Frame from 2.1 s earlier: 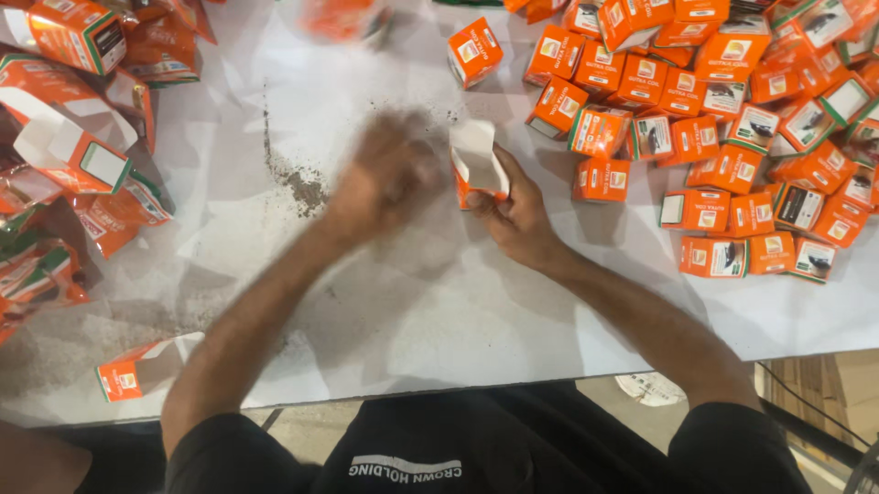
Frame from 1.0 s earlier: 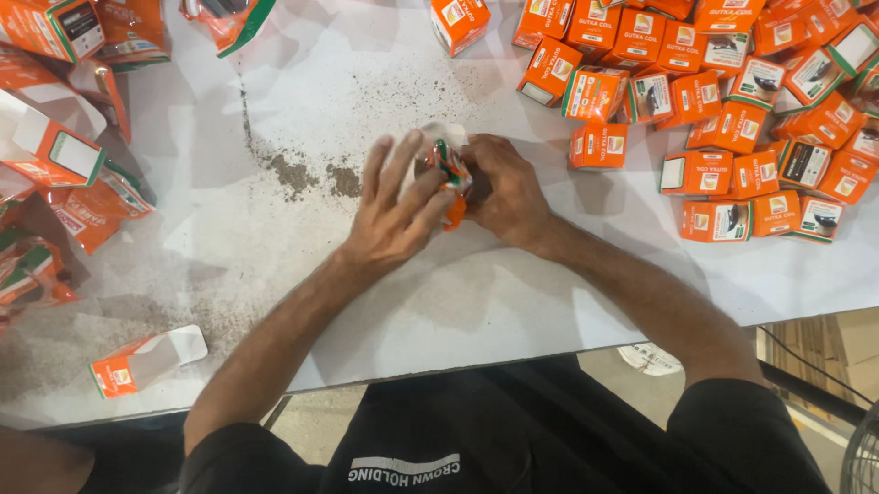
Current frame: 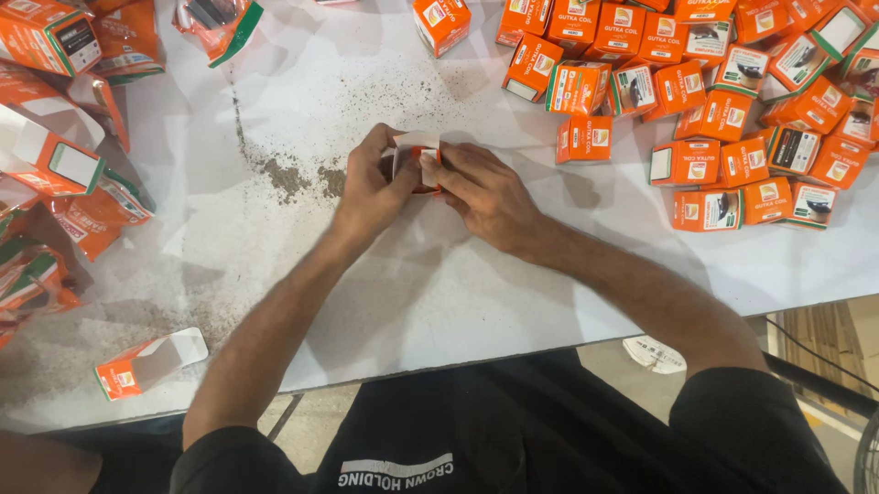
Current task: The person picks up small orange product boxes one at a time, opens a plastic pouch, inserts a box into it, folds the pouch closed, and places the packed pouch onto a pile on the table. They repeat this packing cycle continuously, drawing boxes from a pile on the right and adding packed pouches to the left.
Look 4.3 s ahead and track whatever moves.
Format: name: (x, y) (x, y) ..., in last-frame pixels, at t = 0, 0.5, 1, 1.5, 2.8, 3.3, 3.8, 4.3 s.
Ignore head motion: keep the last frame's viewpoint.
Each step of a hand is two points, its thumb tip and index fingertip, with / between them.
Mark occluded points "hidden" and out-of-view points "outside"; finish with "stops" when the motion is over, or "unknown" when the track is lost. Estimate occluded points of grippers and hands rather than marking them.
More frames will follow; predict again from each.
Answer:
small orange product box: (418, 165) (426, 167) (434, 169) (439, 170) (584, 10) stops
small orange product box: (141, 366) (141, 366) (141, 366) (141, 366) (430, 166) (423, 171) (415, 162) (424, 166)
orange and green plastic pouch: (220, 25) (220, 25) (220, 25) (220, 25) (383, 166) (433, 175) hidden hidden
left hand: (419, 160)/(411, 150) (426, 176)/(423, 147) (437, 192)/(423, 180) (423, 198)/(425, 188) (407, 169)/(376, 152) (425, 173)/(423, 172) (412, 157)/(417, 142) (411, 169)/(420, 141)
right hand: (439, 198)/(426, 157) (445, 194)/(446, 170) (447, 192)/(460, 164) (448, 192)/(432, 137) (438, 196)/(444, 145) (442, 200)/(438, 148) (436, 190)/(426, 151) (432, 190)/(435, 157)

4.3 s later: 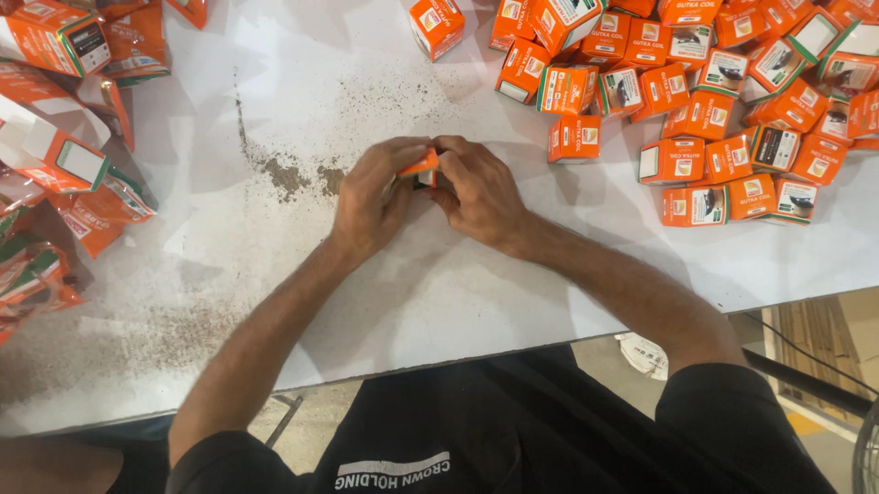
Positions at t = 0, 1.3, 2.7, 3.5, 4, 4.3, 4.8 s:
small orange product box: hidden hidden (459, 150) (448, 155) (448, 160) (444, 154) (438, 149)
heap of closed orange boxes: (691, 96) (727, 93) (701, 92) stops
left hand: (407, 173)/(416, 145) (567, 92)/(542, 18) unknown
right hand: (428, 194)/(431, 161) (516, 193)/(541, 133) (457, 187)/(471, 137) (453, 192)/(456, 146) (453, 186)/(455, 149) (451, 192)/(456, 149) (450, 193)/(460, 136)

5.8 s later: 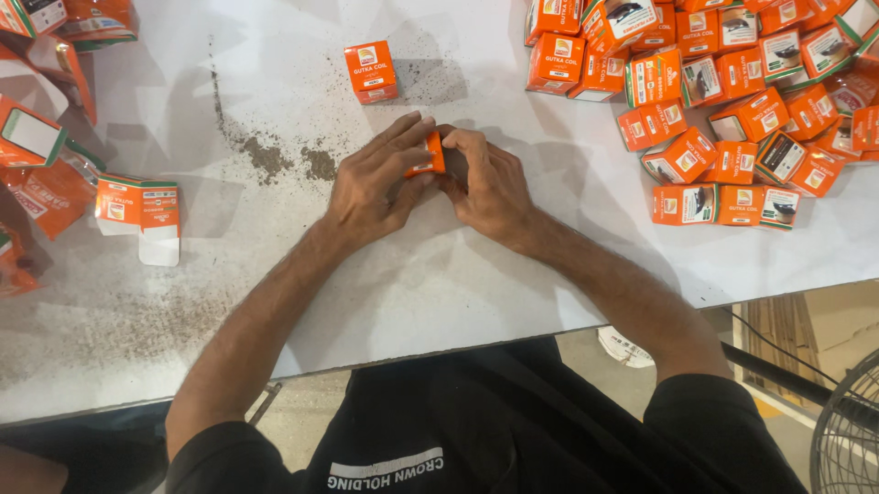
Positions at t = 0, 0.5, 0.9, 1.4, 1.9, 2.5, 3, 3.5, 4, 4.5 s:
small orange product box: (427, 154) (432, 153) (448, 151) (506, 64) stops
small orange product box: (371, 71) (371, 71) (424, 102) (501, 2) (501, 2) (501, 2) (501, 2) (501, 2) (501, 2) hidden
small orange product box: (139, 210) (139, 210) (139, 210) (318, 215) (366, 181) (396, 173) (390, 171) (387, 169) (393, 179) (399, 184)
orange and green plastic pouch: (55, 193) (55, 193) (55, 193) (55, 193) (155, 164) (394, 190) (392, 177) (388, 174) hidden hidden
left hand: (429, 179)/(426, 154) (410, 164)/(411, 157) (395, 133)/(387, 93) (278, 218)/(284, 198) (171, 179)/(138, 124) (394, 209)/(398, 183) (387, 165)/(387, 148) (394, 176)/(386, 153) (374, 169)/(377, 167) (404, 207)/(395, 186)
right hand: (437, 178)/(451, 140) (433, 183)/(441, 109) (441, 155)/(425, 102) (363, 245)/(347, 159) (387, 212)/(378, 155) (419, 204)/(411, 161) (405, 206)/(407, 154) (407, 207)/(412, 148) (411, 204)/(408, 185) (416, 205)/(425, 174)

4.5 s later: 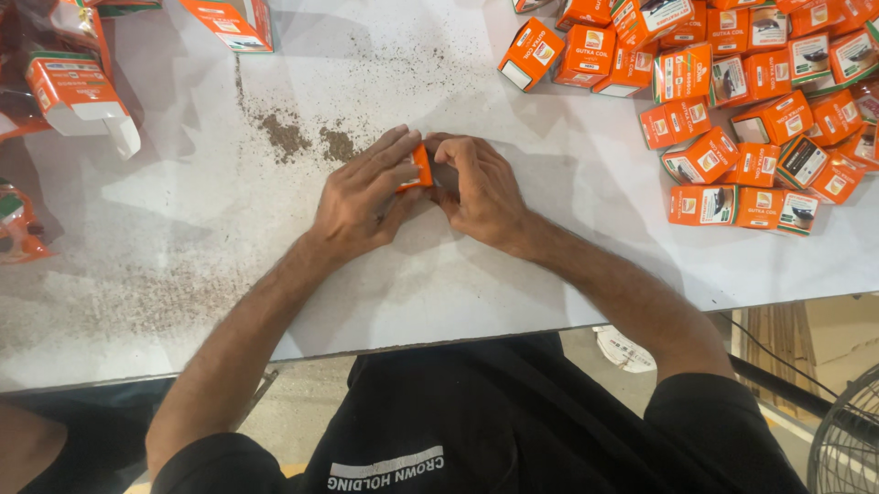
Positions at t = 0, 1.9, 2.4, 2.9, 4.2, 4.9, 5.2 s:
small orange product box: (232, 22) outside (426, 164) (418, 165) (421, 165) (461, 96) hidden
orange and green plastic pouch: hidden outside (385, 210) (412, 161) hidden hidden hidden
left hand: (419, 191)/(412, 169) (206, 4)/outside (398, 222)/(377, 222) (421, 171)/(417, 161) (410, 194)/(414, 168) (340, 118)/(303, 73) (414, 154)/(404, 79)
right hand: (430, 191)/(443, 159) outside (422, 199)/(428, 139) (425, 203)/(420, 149) (436, 188)/(446, 147) (457, 127)/(473, 80) (425, 164)/(455, 85)

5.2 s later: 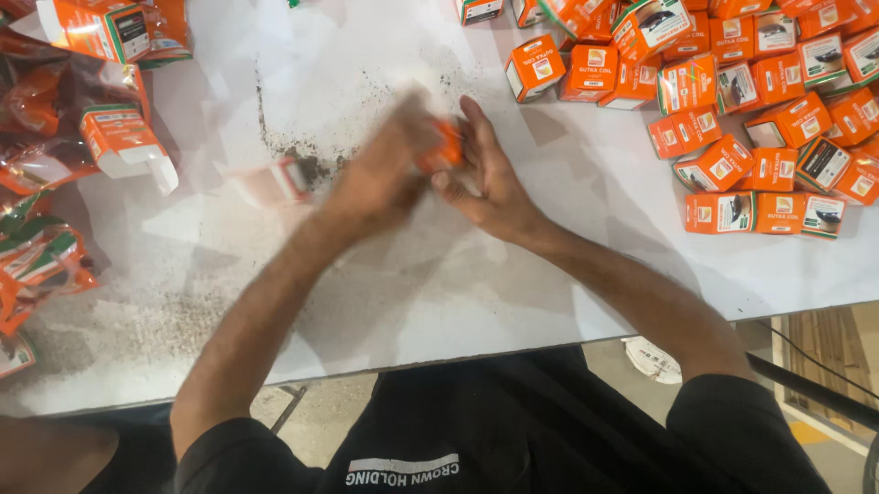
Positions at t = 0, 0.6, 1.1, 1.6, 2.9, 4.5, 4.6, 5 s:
small orange product box: (439, 145) (436, 170) (438, 164) (432, 162) (440, 171) (489, 31) stops
small orange product box: (275, 182) (275, 182) (275, 182) (275, 182) (275, 182) (430, 164) stops
orange and green plastic pouch: hidden (326, 33) (439, 167) (432, 165) hidden hidden hidden hidden
orange and green plastic pouch: hidden hidden hidden hidden hidden hidden (325, 2) (398, 196)
left hand: (425, 174)/(413, 104) (334, 56)/(320, 16) (443, 191)/(439, 166) (422, 172)/(404, 134) (426, 199)/(430, 175) unknown
right hand: (436, 183)/(462, 105) (437, 199)/(445, 145) (443, 202)/(448, 151) (441, 203)/(453, 145) (448, 194)/(456, 160) (434, 189)/(444, 140) (435, 192)/(444, 145) (430, 198)/(443, 147)

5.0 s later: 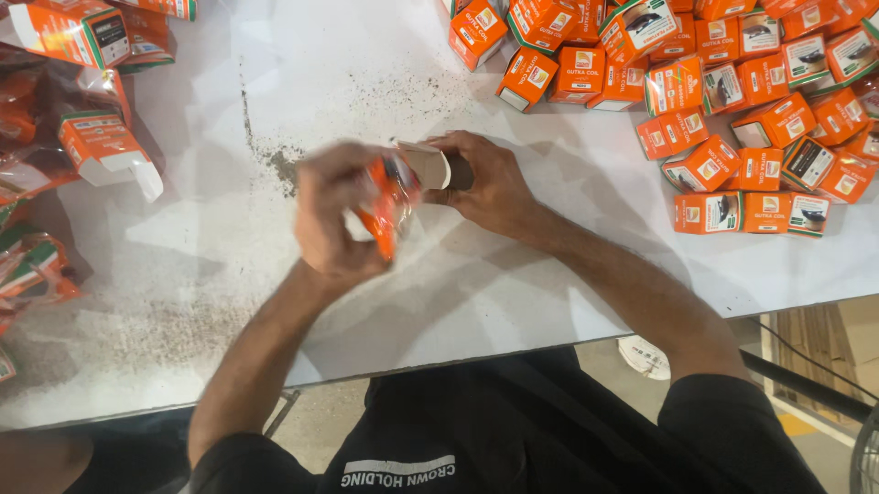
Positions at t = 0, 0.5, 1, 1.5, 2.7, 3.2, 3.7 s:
small orange product box: (426, 167) (422, 166) (414, 163) (413, 159) (415, 174) (399, 163) (397, 173)
orange and green plastic pouch: (387, 199) (415, 180) (416, 207) (465, 275) (413, 174) (400, 166) hidden
left hand: (412, 186)/(367, 175) (422, 210)/(415, 171) (378, 182)/(358, 155) (456, 297)/(454, 260) (411, 186)/(406, 163) (391, 157)/(386, 152) (387, 163)/(385, 161)
right hand: (420, 200)/(432, 149) (422, 198)/(436, 145) (432, 193)/(431, 145) (414, 196)/(433, 144) (424, 196)/(428, 150) (418, 204)/(426, 151) (430, 198)/(406, 176)

